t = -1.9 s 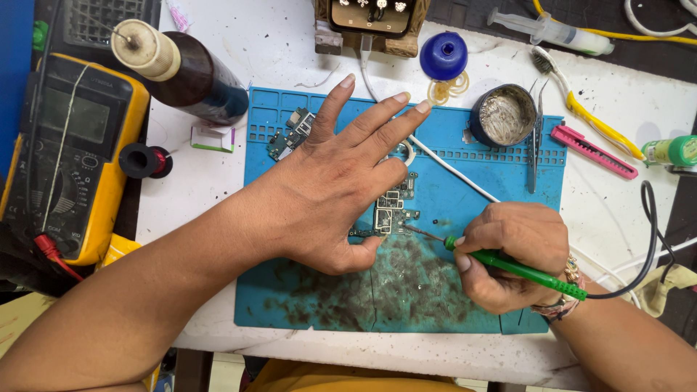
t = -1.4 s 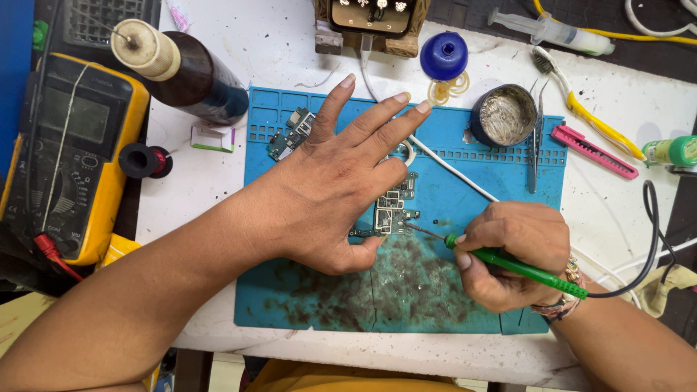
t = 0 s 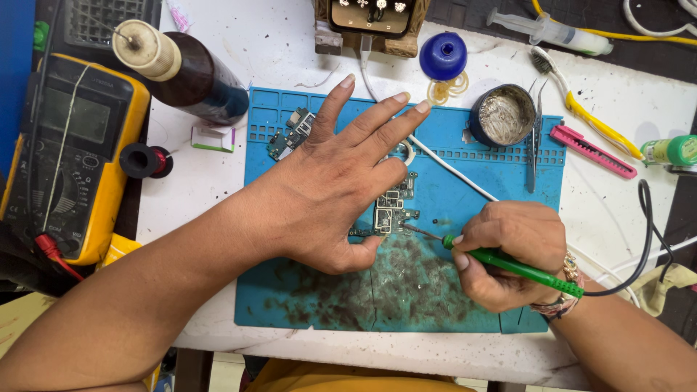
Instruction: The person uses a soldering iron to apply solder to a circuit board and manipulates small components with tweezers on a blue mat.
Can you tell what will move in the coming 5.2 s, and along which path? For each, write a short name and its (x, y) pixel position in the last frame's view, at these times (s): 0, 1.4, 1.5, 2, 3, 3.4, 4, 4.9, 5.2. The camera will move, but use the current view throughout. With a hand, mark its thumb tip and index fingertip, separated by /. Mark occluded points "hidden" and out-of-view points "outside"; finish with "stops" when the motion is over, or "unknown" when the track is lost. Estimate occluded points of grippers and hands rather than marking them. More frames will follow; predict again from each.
green soldering iron: (494, 258) (494, 258) (494, 259) (493, 259) (498, 259) (498, 260) (570, 238) (567, 156) (567, 155)
right hand: (464, 250)/(464, 243) (460, 251)/(463, 243) (461, 251)/(464, 244) (460, 252)/(464, 244) (464, 251)/(468, 244) (464, 252)/(468, 245) (532, 209)/(538, 202) (532, 136)/(547, 132) (536, 141)/(546, 132)

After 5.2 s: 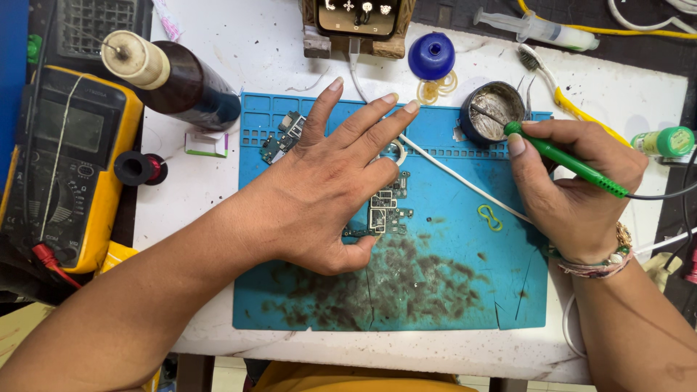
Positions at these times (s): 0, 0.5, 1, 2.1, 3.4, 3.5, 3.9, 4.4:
green soldering iron: (552, 151) (556, 150) (504, 236) (488, 250) stops
right hand: (521, 138)/(531, 129) (528, 138)/(539, 131) (473, 225)/(481, 216) (459, 244)/(457, 236) stops

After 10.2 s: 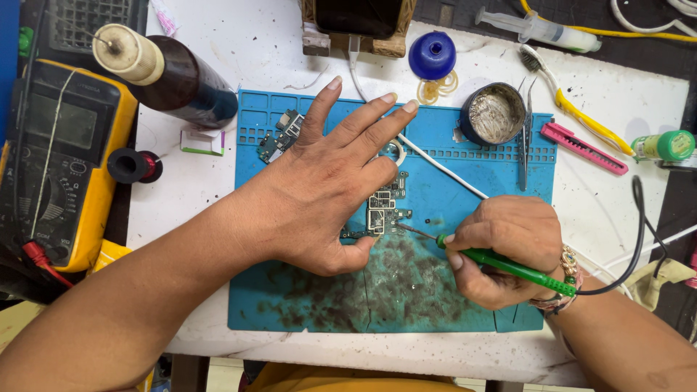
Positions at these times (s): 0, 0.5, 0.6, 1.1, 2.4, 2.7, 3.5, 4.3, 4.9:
green soldering iron: (487, 258) (488, 257) (488, 257) (486, 257) (525, 253) (538, 226) (505, 232) (486, 248) (485, 249)
right hand: (460, 252)/(458, 242) (461, 251)/(458, 241) (460, 251)/(458, 241) (460, 251)/(455, 242) (491, 238)/(492, 234) (507, 205)/(515, 199) (477, 220)/(478, 211) (447, 242)/(457, 238) (448, 243)/(459, 240)

